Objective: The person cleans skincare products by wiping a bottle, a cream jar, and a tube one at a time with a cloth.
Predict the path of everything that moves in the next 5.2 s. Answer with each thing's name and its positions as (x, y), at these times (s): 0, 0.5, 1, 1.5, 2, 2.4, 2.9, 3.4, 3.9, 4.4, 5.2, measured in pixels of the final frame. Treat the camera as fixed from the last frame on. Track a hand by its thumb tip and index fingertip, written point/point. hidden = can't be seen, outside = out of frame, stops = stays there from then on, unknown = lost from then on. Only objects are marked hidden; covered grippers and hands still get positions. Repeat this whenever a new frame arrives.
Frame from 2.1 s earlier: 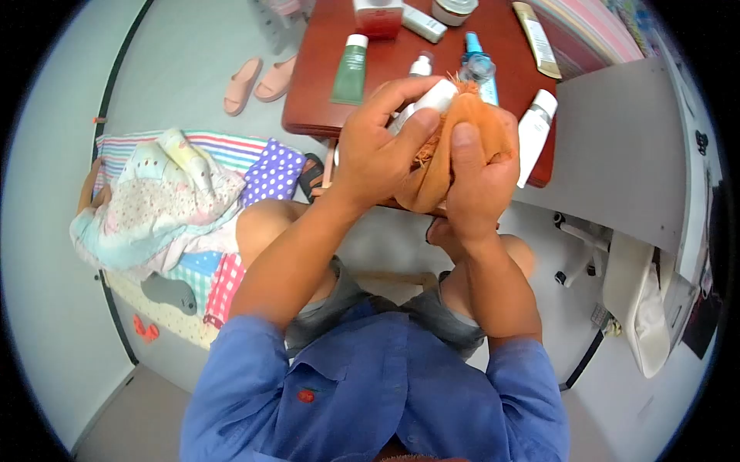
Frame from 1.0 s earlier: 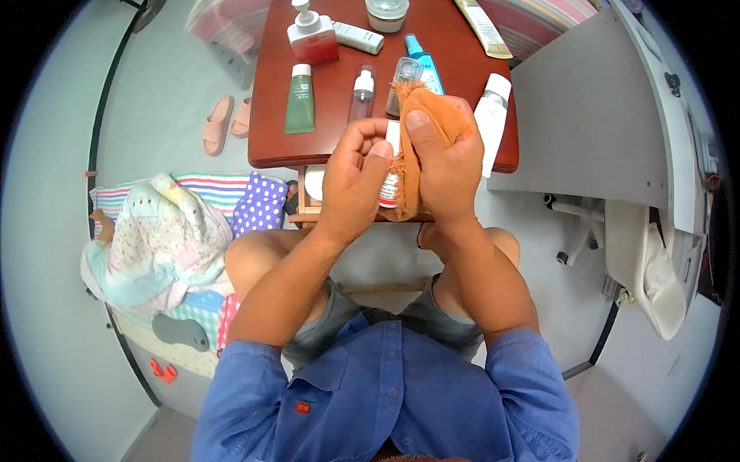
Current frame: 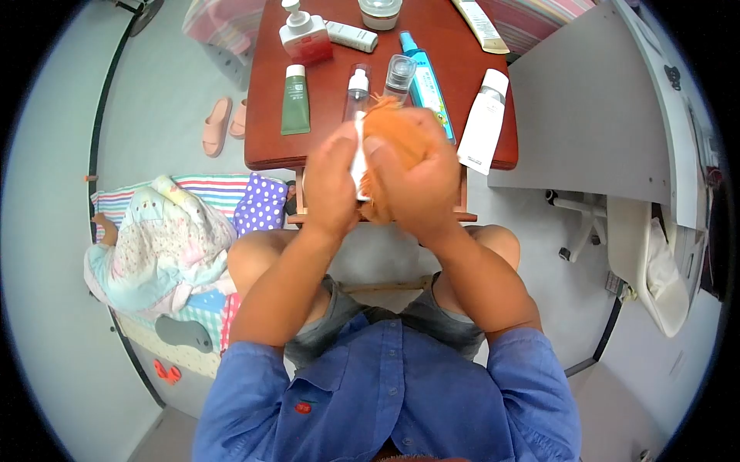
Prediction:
orange cloth: (391, 144) (371, 157) (354, 172) (377, 161) (374, 156) (419, 136) (417, 132) (368, 165) (371, 172) (389, 146) (392, 148)
small white bottle with red label: (361, 159) (342, 153) (330, 133) (354, 137) (343, 143) (383, 151) (379, 157) (318, 129) (339, 125) (362, 118) (357, 138)
left hand: (343, 125)/(369, 114) (322, 117)/(343, 102) (319, 115)/(326, 92) (341, 128)/(355, 100) (315, 114)/(339, 99) (372, 137)/(400, 127) (380, 144)/(381, 109) (320, 134)/(287, 94) (357, 136)/(332, 103) (353, 130)/(359, 107) (326, 113)/(352, 106)
right hand: (372, 141)/(378, 120) (348, 160)/(366, 132) (335, 164)/(346, 144) (357, 145)/(361, 115) (359, 139)/(366, 125) (398, 121)/(414, 104) (391, 115)/(408, 102) (366, 130)/(357, 121) (367, 135)/(353, 131) (379, 129)/(386, 117) (387, 130)/(387, 115)

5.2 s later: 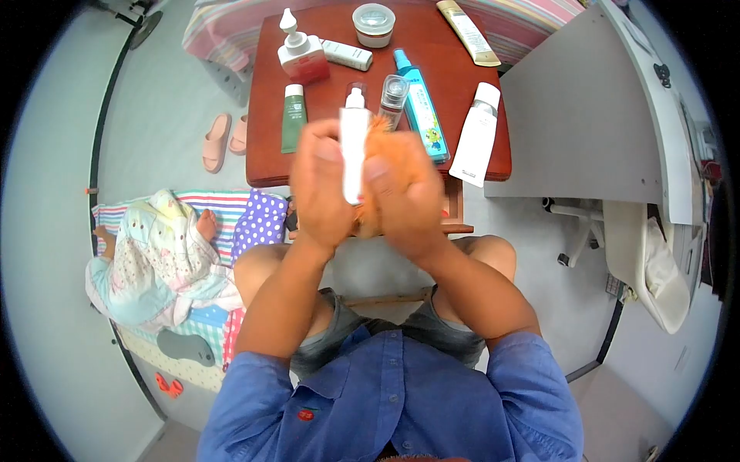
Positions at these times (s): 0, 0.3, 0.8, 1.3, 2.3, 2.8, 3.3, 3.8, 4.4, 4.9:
orange cloth: (387, 167) (413, 146) (389, 160) (380, 175) (399, 160) (389, 172) (387, 174) (383, 174) (401, 177) (398, 170)
small white bottle with red label: (354, 159) (379, 169) (360, 165) (350, 142) (372, 144) (363, 141) (358, 147) (358, 145) (376, 163) (374, 149)
left hand: (323, 136)/(348, 127) (371, 155)/(379, 142) (341, 146)/(364, 137) (350, 136)/(349, 111) (372, 156)/(382, 126) (370, 157)/(361, 119) (364, 162)/(360, 122) (367, 168)/(357, 119) (358, 172)/(372, 135) (373, 149)/(365, 118)
right hand: (382, 151)/(382, 135) (399, 135)/(408, 124) (368, 157)/(386, 140) (363, 168)/(376, 147) (385, 149)/(397, 136) (386, 140)/(382, 132) (379, 146)/(373, 132) (375, 149)/(373, 134) (397, 139)/(389, 133) (393, 147)/(393, 135)

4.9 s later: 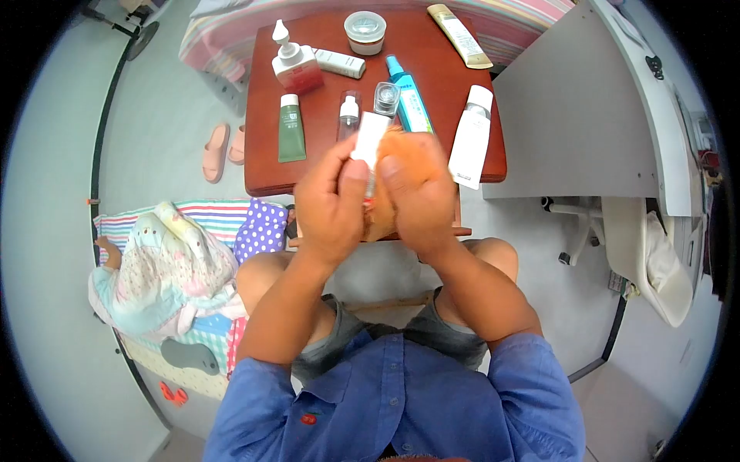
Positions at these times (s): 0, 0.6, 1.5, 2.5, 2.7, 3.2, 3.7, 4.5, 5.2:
orange cloth: (391, 176) (412, 180) (457, 133) (445, 119) (448, 116) (485, 127) (381, 200) (332, 192) (357, 180)
small white bottle with red label: (368, 156) (389, 181) (450, 32) (428, 38) stops
frosted cream jar with clear and silver lid: (364, 32) (364, 32) (364, 32) (374, 32) (371, 34) (421, 51) (327, 176) (307, 193) (335, 202)
left hand: (366, 156)/(357, 126) (395, 182)/(389, 141) (458, 41)/(456, 25) (379, 29)/outside (376, 46)/(364, 7) (457, 87)/(388, 1) (292, 178)/(337, 140) (276, 182)/(313, 141) (356, 234)/(344, 149)
right hand: (385, 153)/(385, 141) (418, 162)/(396, 141) (462, 58)/(467, 32) (452, 48)/(456, 41) (461, 51)/(460, 41) (523, 90)/(519, 65) (372, 249)/(381, 191) (332, 208)/(329, 164) (370, 185)/(352, 152)

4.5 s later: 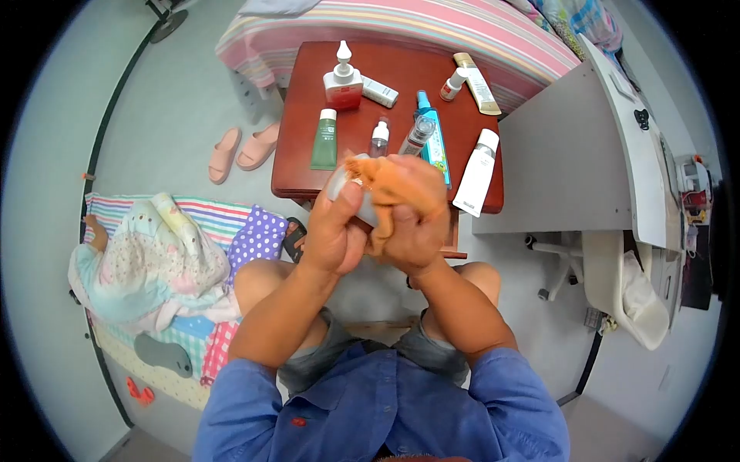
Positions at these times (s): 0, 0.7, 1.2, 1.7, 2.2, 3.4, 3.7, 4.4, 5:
orange cloth: (391, 192) (411, 186) (412, 197) (420, 173) (431, 170) (428, 174) (419, 177) (434, 178) (413, 154)
frosted cream jar with clear and silver lid: (354, 194) (380, 205) (380, 193) (384, 179) (397, 198) (407, 213) (391, 209) (400, 191) (414, 201)
left hand: (338, 177)/(366, 151) (404, 229)/(393, 163) (403, 219)/(379, 153) (375, 175)/(385, 148) (364, 173)/(397, 161) (432, 255)/(418, 179) (421, 250)/(402, 168) (412, 193)/(398, 158) (445, 230)/(402, 159)
right hand: (388, 205)/(392, 170) (422, 191)/(409, 164) (418, 164)/(400, 153) (426, 167)/(420, 143) (441, 153)/(428, 135) (428, 160)/(412, 154) (420, 179)/(417, 159) (439, 162)/(432, 145) (434, 152)/(405, 147)

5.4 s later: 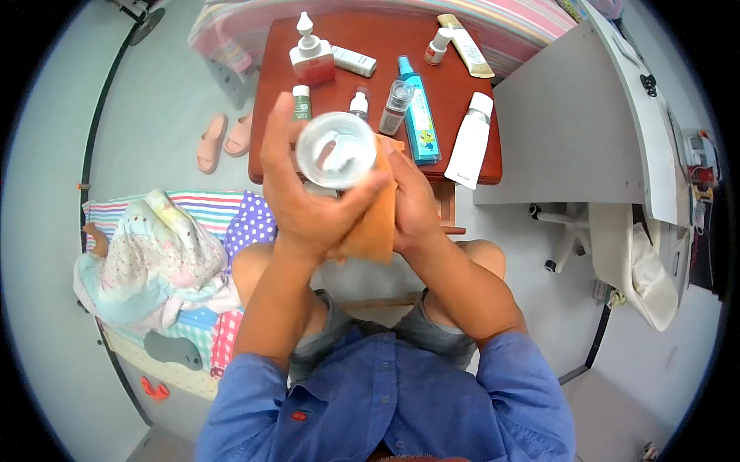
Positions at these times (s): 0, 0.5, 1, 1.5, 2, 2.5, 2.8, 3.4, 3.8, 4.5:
orange cloth: (373, 208) (399, 160) (424, 144) (412, 151) (412, 156) (407, 172) (387, 159) (411, 155) (386, 188) (407, 144)
frosted cream jar with clear and silver lid: (336, 154) (361, 161) (390, 187) (376, 178) (374, 172) (374, 167) (362, 185) (374, 180) (351, 178) (368, 161)
left hand: (379, 169)/(291, 103) (344, 136)/(356, 123) (410, 182)/(390, 145) (383, 168)/(378, 131) (403, 199)/(372, 133) (390, 191)/(378, 133) (380, 201)/(377, 147) (383, 192)/(388, 141) (360, 202)/(339, 132) (373, 165)/(360, 120)
right hand: (388, 136)/(354, 130) (400, 130)/(406, 116) (434, 128)/(415, 118) (413, 123)/(409, 114) (413, 135)/(403, 122) (421, 136)/(405, 126) (377, 173)/(396, 142) (400, 155)/(417, 132) (395, 145)/(375, 134) (402, 140)/(402, 119)

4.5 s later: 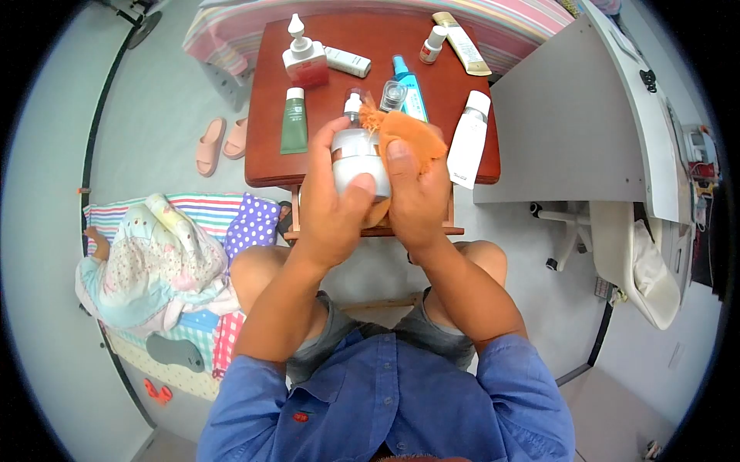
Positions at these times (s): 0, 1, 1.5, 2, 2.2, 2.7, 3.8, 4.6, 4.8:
orange cloth: (400, 146) (514, 101) (458, 144) (444, 148) (444, 153) (474, 177) (453, 165) (434, 147) (425, 154)
frosted cream jar with clear and silver lid: (360, 164) (478, 111) (459, 73) (442, 89) (442, 89) (441, 77) stops
squat jar with white lid: (313, 200) (313, 200) (313, 200) (313, 200) (313, 200) (313, 200) (412, 156) (405, 188) (365, 147)
left hand: (364, 168)/(352, 122) (490, 141)/(486, 51) (465, 78)/(469, 44) (437, 87)/(451, 59) (441, 85)/(450, 61) (324, 213)/(288, 197) (438, 193)/(416, 115) (407, 213)/(407, 131) (401, 177)/(364, 90)
right hand: (394, 142)/(395, 121) (516, 89)/(517, 76) (487, 53)/(491, 54) (464, 64)/(469, 63) (464, 64)/(473, 61) (498, 125)/(503, 105) (458, 137)/(474, 118) (430, 131)/(436, 117) (412, 156)/(423, 137)

